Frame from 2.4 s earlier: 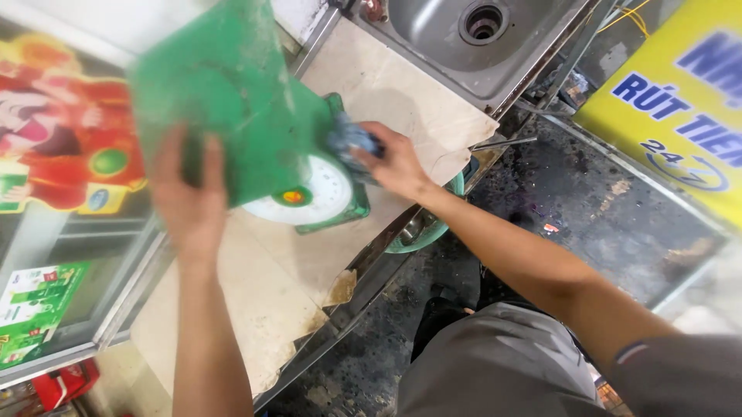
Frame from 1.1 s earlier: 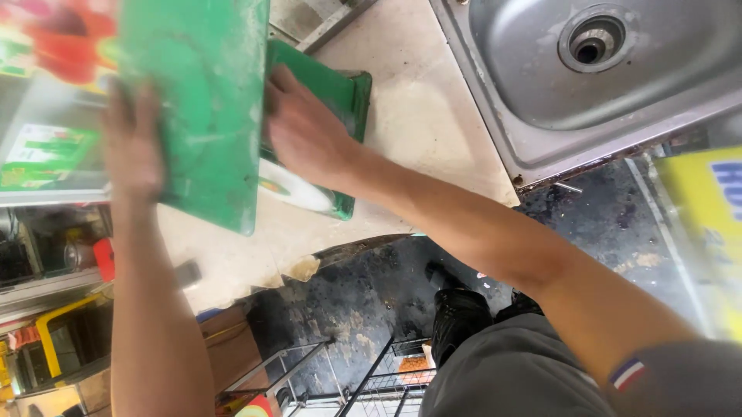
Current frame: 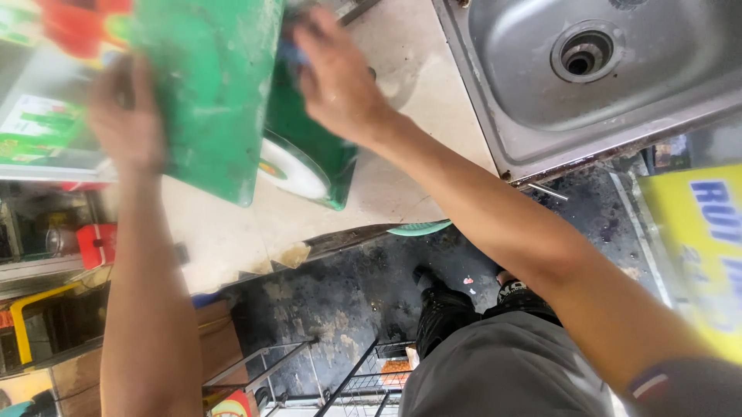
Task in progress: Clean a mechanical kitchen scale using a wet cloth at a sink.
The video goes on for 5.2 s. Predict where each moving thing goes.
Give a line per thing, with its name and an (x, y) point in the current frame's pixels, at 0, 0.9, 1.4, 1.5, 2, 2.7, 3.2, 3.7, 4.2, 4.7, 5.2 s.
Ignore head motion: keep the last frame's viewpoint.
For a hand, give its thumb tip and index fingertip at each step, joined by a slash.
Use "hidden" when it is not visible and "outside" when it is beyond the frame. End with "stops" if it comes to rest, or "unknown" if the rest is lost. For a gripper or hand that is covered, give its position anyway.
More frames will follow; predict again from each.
green mechanical kitchen scale: (243, 98) (252, 100) (247, 104) (252, 106) (248, 102) (243, 98) (244, 100) (244, 77) (211, 110) (182, 151) (180, 152)
blue-grey cloth: (294, 44) (317, 123) (352, 87) (306, 122) (338, 149) (311, 58) (310, 119) (364, 110) (380, 121) (204, 109) (208, 102)
left hand: (141, 62)/(122, 57) (153, 64)/(125, 50) (155, 61)/(124, 46) (156, 65)/(127, 49) (161, 66)/(123, 54) (161, 61)/(120, 53) (162, 64)/(122, 53) (257, 91)/(196, 39) (161, 199)/(174, 168) (141, 219)/(120, 189) (139, 211)/(124, 190)
right hand: (305, 74)/(284, 51) (342, 140)/(320, 128) (345, 104)/(348, 78) (327, 146)/(323, 129) (344, 148)/(346, 121) (316, 89)/(312, 60) (303, 129)/(301, 97) (360, 133)/(356, 110) (384, 140)/(368, 124) (197, 168)/(176, 142) (208, 161)/(206, 152)

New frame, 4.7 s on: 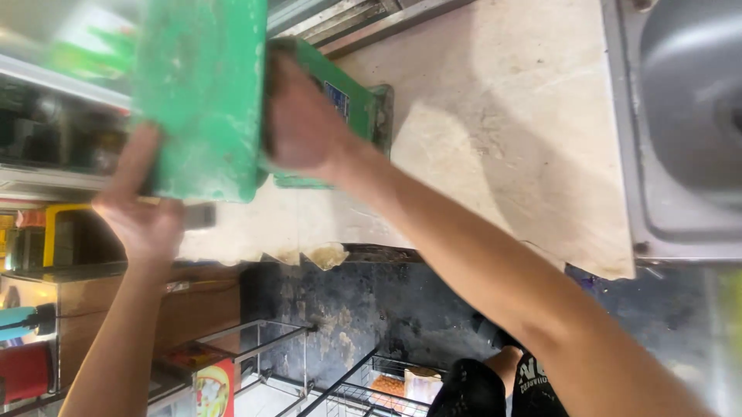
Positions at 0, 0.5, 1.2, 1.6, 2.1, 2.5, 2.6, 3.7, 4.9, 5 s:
green mechanical kitchen scale: (238, 102) (235, 103) (242, 98) (246, 98) (244, 91) (233, 80) (233, 77) (215, 72) (210, 96) (226, 91)
blue-grey cloth: (278, 56) (285, 48) (295, 36) (287, 45) (307, 13) (339, 105) (321, 88) (384, 144) (377, 146) (376, 171)
left hand: (169, 172)/(154, 129) (170, 162)/(158, 132) (174, 175)/(167, 136) (181, 162)/(166, 126) (179, 163)/(169, 131) (177, 176)/(157, 120) (179, 169)/(157, 118) (172, 157)/(150, 116) (299, 162)/(207, 143) (306, 149)/(238, 126)
right hand: (250, 127)/(234, 89) (265, 122)/(265, 111) (293, 72)/(281, 48) (293, 67)/(276, 39) (312, 22)/(303, 11) (330, 136)/(329, 129) (319, 132)/(319, 122) (398, 157)/(389, 149) (386, 157)/(382, 137) (382, 178)/(377, 160)

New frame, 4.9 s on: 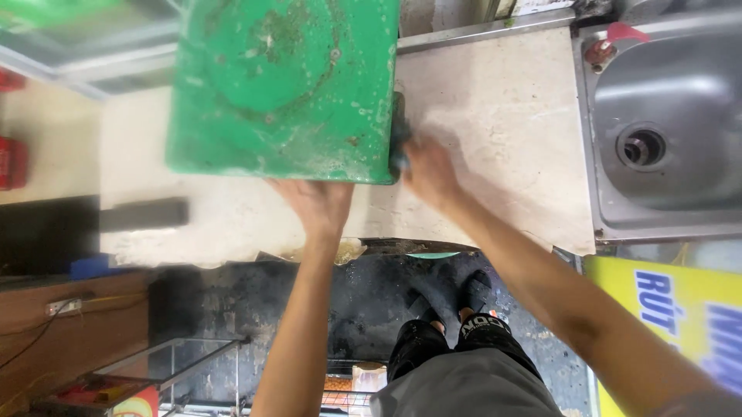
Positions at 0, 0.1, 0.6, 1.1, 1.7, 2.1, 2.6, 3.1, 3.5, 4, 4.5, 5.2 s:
green mechanical kitchen scale: (288, 87) (285, 83) (281, 89) (282, 89) (281, 100) (281, 96) (282, 95) (280, 97) (277, 95) (278, 96) (280, 99) (279, 91)
blue-grey cloth: (399, 151) (402, 173) (400, 104) (400, 149) (398, 111) (399, 112) (400, 155) (399, 128) (401, 147) (400, 125) (396, 154) (396, 101)
left hand: (362, 160)/(282, 135) (356, 148)/(296, 120) (344, 143)/(326, 125) (345, 152)/(338, 140) (342, 154)/(342, 145) (340, 152)/(338, 141) (338, 150)/(333, 139) (345, 153)/(340, 143) (340, 150)/(336, 142) (342, 149)/(332, 140) (346, 145)/(328, 131) (343, 148)/(333, 137)
right hand: (408, 161)/(404, 142) (408, 180)/(403, 163) (404, 122)/(400, 108) (398, 149)/(392, 134) (400, 126)/(390, 110) (403, 136)/(396, 117) (406, 144)/(399, 133) (409, 144)/(400, 125) (404, 136)/(398, 132) (405, 136)/(397, 130) (402, 148)/(390, 138) (407, 119)/(401, 105)

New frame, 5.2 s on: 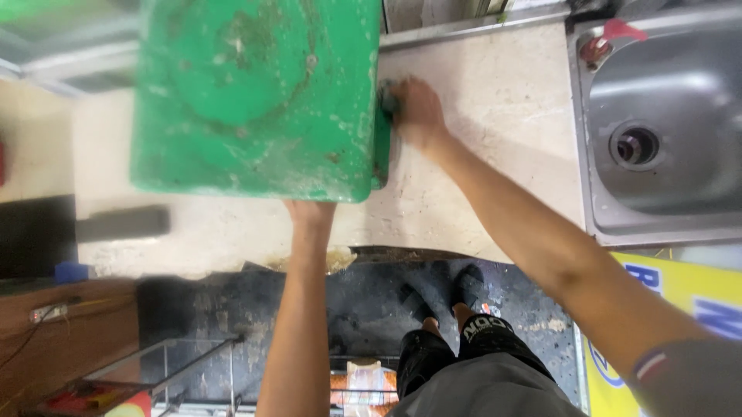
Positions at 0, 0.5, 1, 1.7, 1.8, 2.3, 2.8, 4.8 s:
green mechanical kitchen scale: (261, 95) (264, 91) (259, 104) (272, 121) (273, 116) (273, 118) (269, 92) (388, 89)
blue-grey cloth: (388, 100) (395, 118) (386, 192) (390, 178) (387, 179) (377, 196) (484, 184) (493, 46)
left hand: (332, 155)/(321, 143) (333, 155)/(324, 142) (326, 146)/(308, 132) (333, 135)/(297, 113) (334, 130)/(293, 109) (355, 134)/(279, 107) (354, 178)/(314, 131) (391, 165)/(401, 137)
right hand: (400, 119)/(394, 105) (401, 122)/(394, 108) (393, 202)/(379, 185) (388, 171)/(382, 165) (391, 185)/(381, 173) (386, 205)/(376, 183) (513, 150)/(479, 157) (494, 57)/(515, 18)

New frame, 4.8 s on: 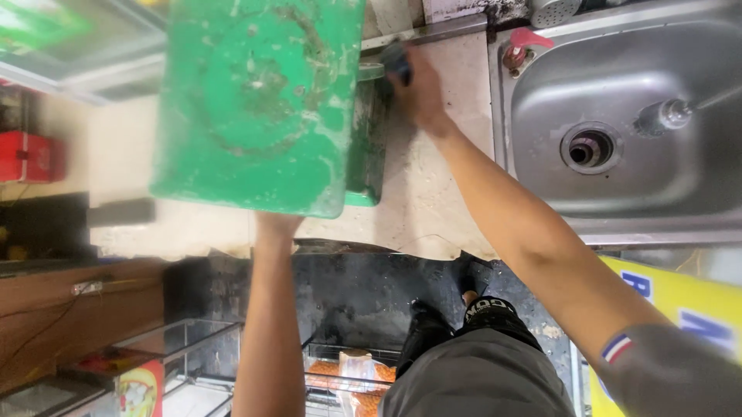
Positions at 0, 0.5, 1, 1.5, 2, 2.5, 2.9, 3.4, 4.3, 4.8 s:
blue-grey cloth: (397, 61) (375, 183) (378, 179) (379, 100) (390, 69) (372, 180) (370, 95) (359, 99) (344, 113) (333, 110)
left hand: (273, 168)/(288, 145) (324, 164)/(305, 146) (324, 165)/(312, 149) (265, 160)/(292, 144) (312, 171)/(301, 149) (290, 165)/(298, 149) (295, 181)/(292, 164) (279, 178)/(283, 168) (284, 184)/(287, 166) (264, 170)/(268, 142)
right hand: (401, 71)/(410, 37) (384, 183)/(378, 167) (385, 173)/(377, 163) (381, 105)/(376, 100) (386, 73)/(396, 53) (367, 171)/(364, 168) (370, 106)/(377, 80) (363, 112)/(367, 88) (354, 115)/(352, 90) (341, 116)/(332, 90)

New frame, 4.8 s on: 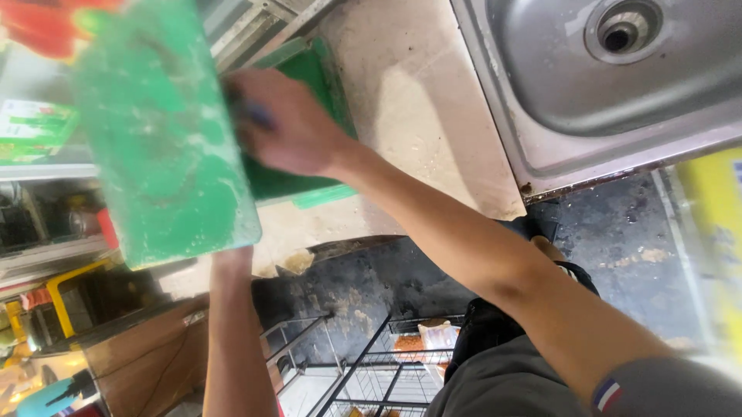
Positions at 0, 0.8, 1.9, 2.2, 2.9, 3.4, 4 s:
green mechanical kitchen scale: (203, 133) (203, 136) (204, 139) (189, 153) (176, 159) (146, 178) (146, 173)
blue-grey cloth: (249, 112) (268, 175) (349, 174) (394, 134) (383, 146) (36, 154) (129, 203)
left hand: (220, 197)/(217, 167) (220, 191)/(198, 155) (273, 172)/(255, 154) (247, 183)/(232, 153) (230, 205)/(210, 161) (133, 275)/(145, 231) (121, 252)/(141, 213)
right hand: (259, 116)/(239, 91) (295, 182)/(286, 146) (366, 178)/(351, 160) (414, 110)/(394, 95) (378, 135)/(380, 134) (53, 187)/(24, 150) (124, 224)/(115, 189)

